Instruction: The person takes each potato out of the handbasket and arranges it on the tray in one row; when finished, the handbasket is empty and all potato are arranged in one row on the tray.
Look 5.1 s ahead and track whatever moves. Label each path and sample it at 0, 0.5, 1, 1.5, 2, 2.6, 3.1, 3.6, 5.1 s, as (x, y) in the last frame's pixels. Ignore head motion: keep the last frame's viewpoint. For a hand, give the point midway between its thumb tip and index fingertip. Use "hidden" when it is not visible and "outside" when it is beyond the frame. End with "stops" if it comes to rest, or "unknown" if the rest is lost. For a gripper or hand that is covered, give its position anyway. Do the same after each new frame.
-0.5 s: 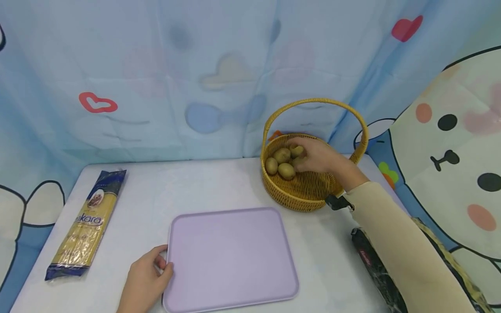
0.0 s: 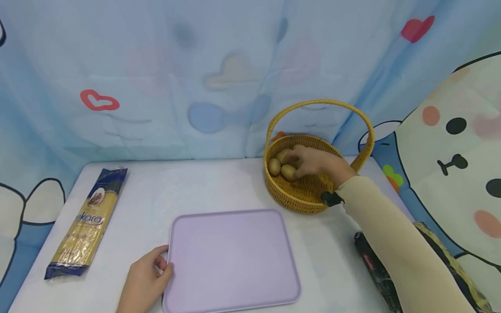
small yellow potato: (289, 172) (286, 177) (291, 171) (264, 186) (219, 208) (192, 223) stops
right hand: (301, 168) (299, 173) (304, 170) (278, 185) (234, 207) (207, 221) (208, 220) (243, 188) (310, 168)

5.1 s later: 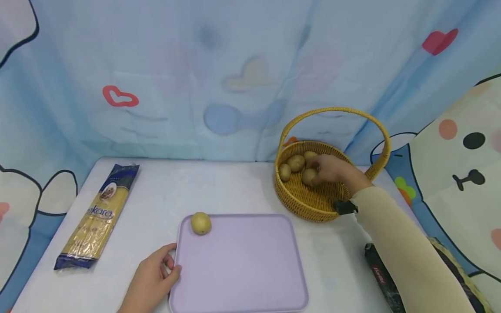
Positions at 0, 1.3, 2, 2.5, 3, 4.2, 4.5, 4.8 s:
small yellow potato: (309, 177) (304, 169) (280, 184) (251, 204) (227, 221) stops
right hand: (321, 174) (315, 170) (292, 184) (265, 203) (242, 219) (260, 193) (284, 172) (299, 162)

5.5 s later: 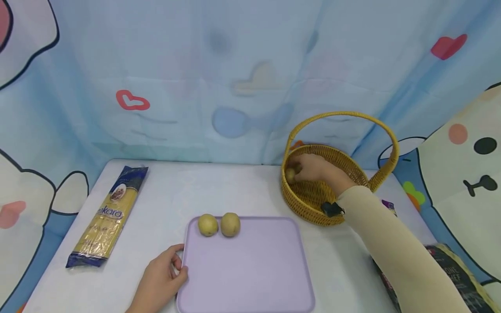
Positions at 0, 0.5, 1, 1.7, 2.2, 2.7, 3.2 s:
small yellow potato: (290, 175) (294, 181) (302, 178) (275, 203) (252, 225) stops
right hand: (302, 172) (305, 181) (313, 177) (288, 203) (266, 226) (279, 205) (318, 158)

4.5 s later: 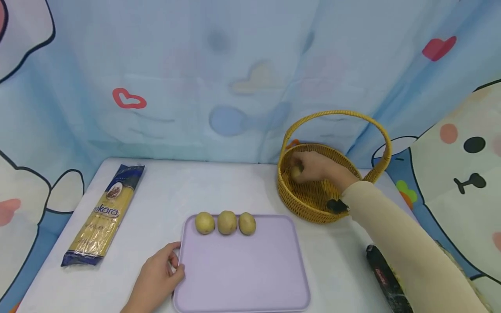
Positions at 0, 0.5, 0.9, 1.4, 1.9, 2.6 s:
small yellow potato: (297, 171) (288, 183) (276, 211) (267, 226) stops
right hand: (307, 171) (299, 183) (286, 212) (277, 225) (287, 219) (322, 164)

